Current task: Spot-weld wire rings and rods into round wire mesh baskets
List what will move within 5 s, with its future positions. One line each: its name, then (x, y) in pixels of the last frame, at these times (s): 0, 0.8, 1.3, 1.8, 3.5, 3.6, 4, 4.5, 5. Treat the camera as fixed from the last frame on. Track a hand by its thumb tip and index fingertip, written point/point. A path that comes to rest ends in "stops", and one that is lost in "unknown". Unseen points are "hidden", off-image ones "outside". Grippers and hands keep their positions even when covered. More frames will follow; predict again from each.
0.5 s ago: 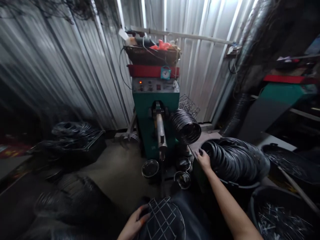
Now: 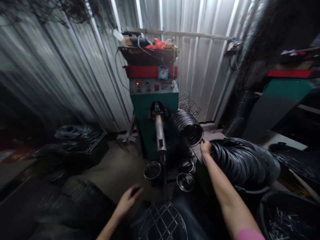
round wire mesh basket: (163, 223) (163, 223) (163, 223) hidden (162, 236) (163, 236) (162, 238) (162, 236) (162, 239)
steel wire ring: (213, 160) (213, 160) (217, 164) (217, 162) outside (163, 239) outside (162, 239) outside
thin wire ring: hidden (130, 147) hidden hidden hidden hidden hidden hidden outside
left hand: (143, 190)/(141, 186) (142, 148)/(132, 147) unknown
right hand: (202, 141)/(200, 140) (205, 131)/(204, 127) (219, 150)/(217, 150) (221, 149)/(223, 148) (180, 216)/(178, 210) (180, 217)/(178, 210) (180, 216)/(177, 211) (181, 220)/(177, 213) (181, 224)/(178, 214)

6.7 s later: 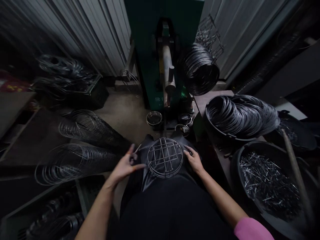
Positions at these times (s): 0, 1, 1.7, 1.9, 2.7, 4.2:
round wire mesh basket: (165, 157) (164, 156) (165, 156) (165, 155) (166, 155) (158, 125)
steel wire ring: (165, 159) (164, 159) (165, 159) (165, 158) (166, 158) (158, 128)
thin wire ring: (136, 153) (163, 149) (165, 154) (165, 154) (166, 154) (157, 120)
left hand: (145, 163)/(137, 144) (151, 142)/(149, 139) (154, 150)/(152, 145) (156, 157)/(153, 145) (157, 167)/(152, 144) (153, 136)/(149, 117)
right hand: (184, 150)/(182, 145) (180, 145)/(176, 137) (181, 150)/(178, 143) (179, 151)/(178, 143) (179, 153)/(178, 142) (195, 138)/(193, 136)

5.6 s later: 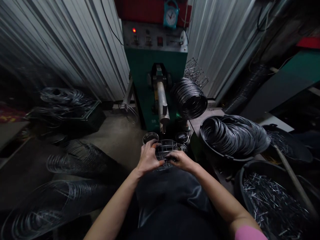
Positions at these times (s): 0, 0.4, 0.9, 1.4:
round wire mesh basket: (166, 154) (165, 148) (163, 144) (165, 137)
steel wire ring: (166, 157) (165, 150) (163, 147) (165, 139)
thin wire ring: (166, 149) (165, 144) (162, 140) (165, 134)
left hand: (162, 160)/(161, 145) (159, 153)/(159, 139) (162, 144)/(159, 133) (162, 139)/(158, 128)
right hand: (168, 161)/(164, 159) (167, 153)/(163, 153) (167, 144)/(162, 144) (171, 137)/(169, 136)

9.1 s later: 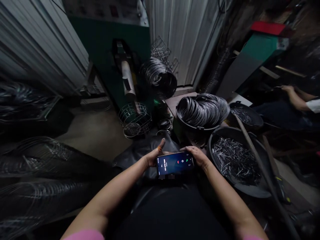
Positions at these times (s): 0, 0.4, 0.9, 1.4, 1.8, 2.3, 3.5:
smartphone: (175, 163) (176, 141) (170, 143) stops
right hand: (185, 147)/(182, 151) (189, 143)/(185, 143) (182, 149)/(181, 148) (185, 158)/(176, 149) (178, 157)/(170, 152) (176, 158)/(169, 156) (187, 157)/(180, 149)

